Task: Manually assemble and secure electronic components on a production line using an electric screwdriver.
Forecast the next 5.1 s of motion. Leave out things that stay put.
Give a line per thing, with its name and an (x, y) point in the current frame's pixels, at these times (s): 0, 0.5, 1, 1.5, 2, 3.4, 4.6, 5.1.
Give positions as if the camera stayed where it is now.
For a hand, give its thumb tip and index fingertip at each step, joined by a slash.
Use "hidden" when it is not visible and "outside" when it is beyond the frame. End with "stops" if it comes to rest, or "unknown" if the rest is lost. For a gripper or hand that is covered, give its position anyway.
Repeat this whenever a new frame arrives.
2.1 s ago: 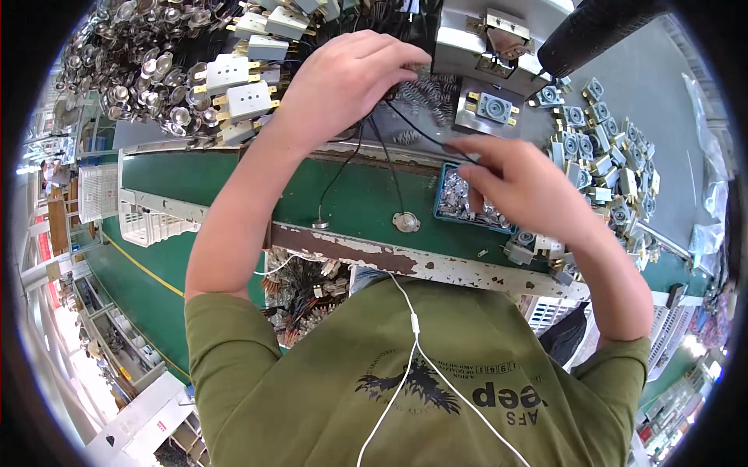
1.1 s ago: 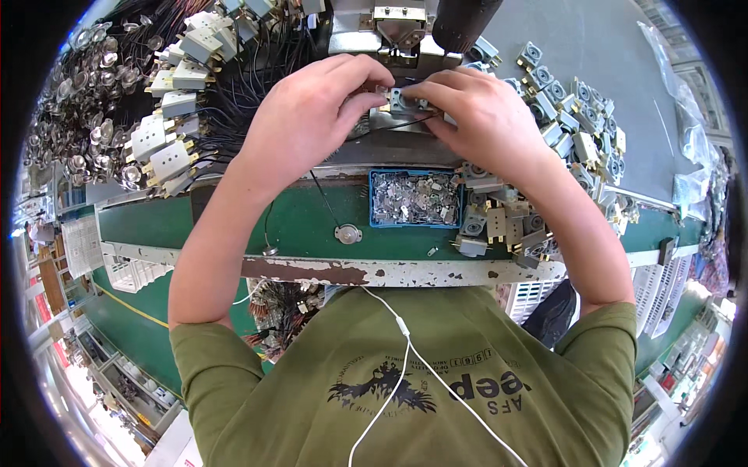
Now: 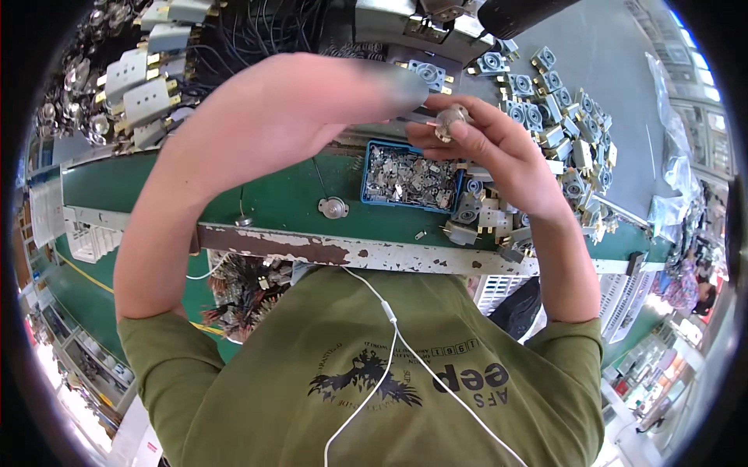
black electric screwdriver: (520, 12) (520, 12) (520, 12) (520, 12) (520, 12) outside outside (579, 4)
round metal cap with black lead: (450, 121) (466, 97) (430, 131) (420, 138) hidden (425, 82) stops
left hand: (349, 116)/(378, 103) (401, 131)/(397, 123) (383, 151)/(374, 123) (384, 157)/(393, 127) (410, 82)/(423, 58) (396, 78)/(425, 68) (398, 85)/(425, 72) (405, 90)/(424, 68)
right hand: (450, 123)/(422, 104) (480, 103)/(461, 68) (424, 158)/(422, 106) (430, 159)/(420, 117) (562, 72)/(564, 31) unknown

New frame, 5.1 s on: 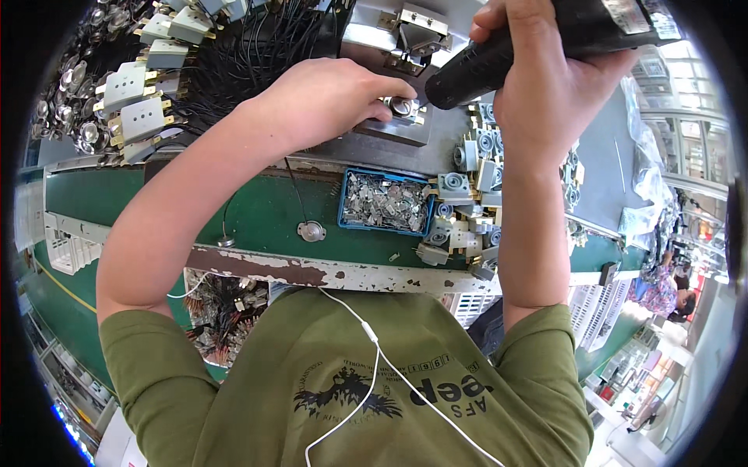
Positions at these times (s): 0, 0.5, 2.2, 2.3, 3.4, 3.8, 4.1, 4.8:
black electric screwdriver: (549, 37) (499, 62) (587, 4) (587, 2) outside (481, 35) (451, 60) (426, 47)
left hand: (382, 117)/(401, 96) (380, 114)/(396, 88) (384, 214)/(391, 204) (383, 213)/(390, 203) (375, 146)/(383, 139) (375, 118)/(370, 108) (366, 119)/(369, 108) (376, 112)/(373, 87)

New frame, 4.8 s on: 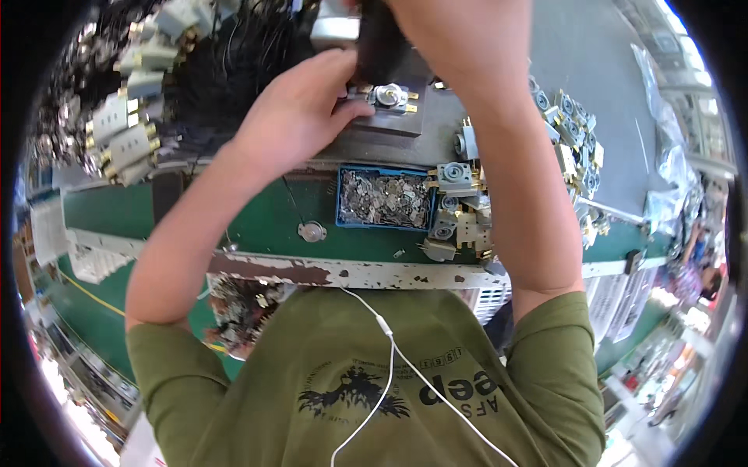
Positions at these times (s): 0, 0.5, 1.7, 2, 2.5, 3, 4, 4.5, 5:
black electric screwdriver: (381, 35) (366, 39) (487, 16) stops
grey thermostat housing with brass terminals: (390, 99) (390, 99) (139, 70) hidden hidden hidden hidden hidden hidden
grey thermostat housing with brass terminals: hidden hidden hidden (524, 54) (499, 93) (387, 196) (387, 100) (391, 92) (400, 98)
small steel coil spring: hidden hidden hidden hidden hidden hidden (251, 131) (230, 135) hidden
left hand: (364, 107)/(358, 82) (369, 114)/(358, 93) (137, 67)/(134, 50) unknown

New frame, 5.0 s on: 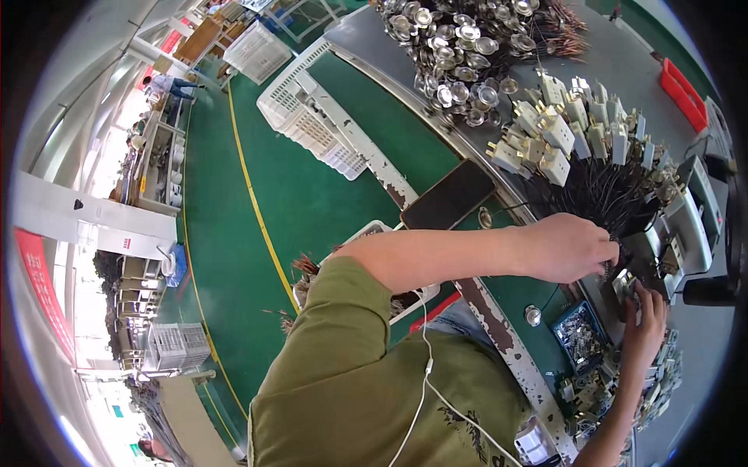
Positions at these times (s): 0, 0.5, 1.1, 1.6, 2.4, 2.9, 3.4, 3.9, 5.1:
round metal cap with black lead: (532, 315) (532, 315) (571, 344) (588, 350) (614, 358) (626, 340) (634, 326) (622, 316) (628, 285)
left hand: (596, 277)/(606, 261) (624, 240)/(647, 224) (610, 227)/(621, 223) (634, 289)/(643, 282) (626, 283)/(630, 275) (604, 307)/(611, 300) (609, 299)/(615, 294) (602, 283)/(611, 284) (619, 286)/(629, 278)
right hand: (635, 301)/(642, 284) (532, 311)/(558, 271) (574, 339)/(563, 319) (596, 348)/(604, 324) (602, 362)/(622, 335) (622, 342)/(623, 318) (635, 327)/(636, 302) (629, 316)/(623, 300) unknown

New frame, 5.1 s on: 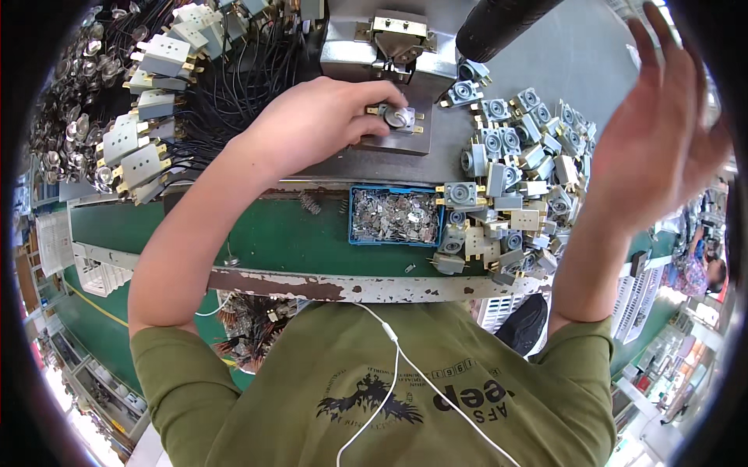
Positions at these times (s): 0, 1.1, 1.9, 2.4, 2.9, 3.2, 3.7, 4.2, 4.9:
black electric screwdriver: (505, 23) outside outside (557, 14) (505, 32) (463, 64) (525, 87) (539, 16) outside
left hand: (385, 131)/(393, 109) (372, 125)/(391, 105) (380, 126)/(395, 104) (383, 128)/(391, 102) (381, 124)/(390, 98) (382, 126)/(393, 100) (394, 135)/(412, 101) (394, 228)/(397, 221) (396, 226)/(406, 218)

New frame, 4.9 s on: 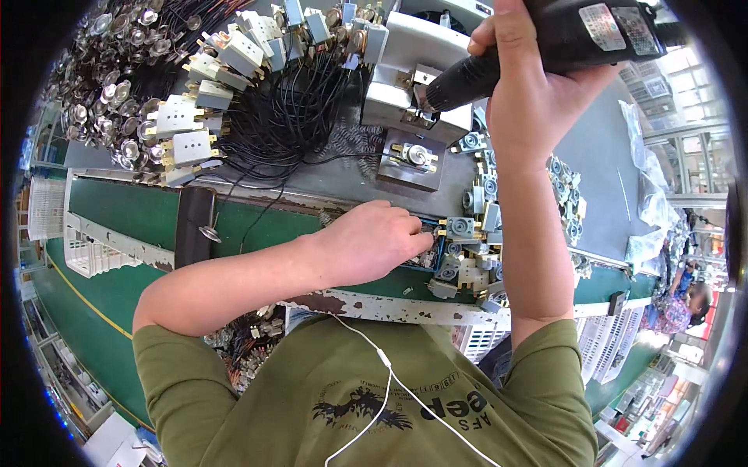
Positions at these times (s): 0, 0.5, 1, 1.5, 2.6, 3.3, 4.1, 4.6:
black electric screwdriver: (552, 41) (464, 83) (461, 117) (438, 126) (501, 103) (532, 76) (532, 76) hidden
grey thermostat housing with brass terminals: (415, 156) (415, 156) (415, 156) (415, 156) (417, 160) (253, 48) hidden hidden
grey thermostat housing with brass terminals: hidden hidden hidden hidden hidden hidden (541, 184) (492, 197)
left hand: (402, 252)/(412, 245) (400, 164)/(391, 158) (393, 167)/(391, 159) (385, 166)/(389, 158) (405, 173)/(405, 148) (238, 51)/(239, 24) (354, 188)/(358, 172) (349, 223)/(345, 221)
right hand: outside outside (463, 36)/(566, 16) (444, 32)/outside (518, 32)/(547, 5) (517, 109)/(518, 92) (555, 185)/(543, 161) (511, 199)/(492, 173)

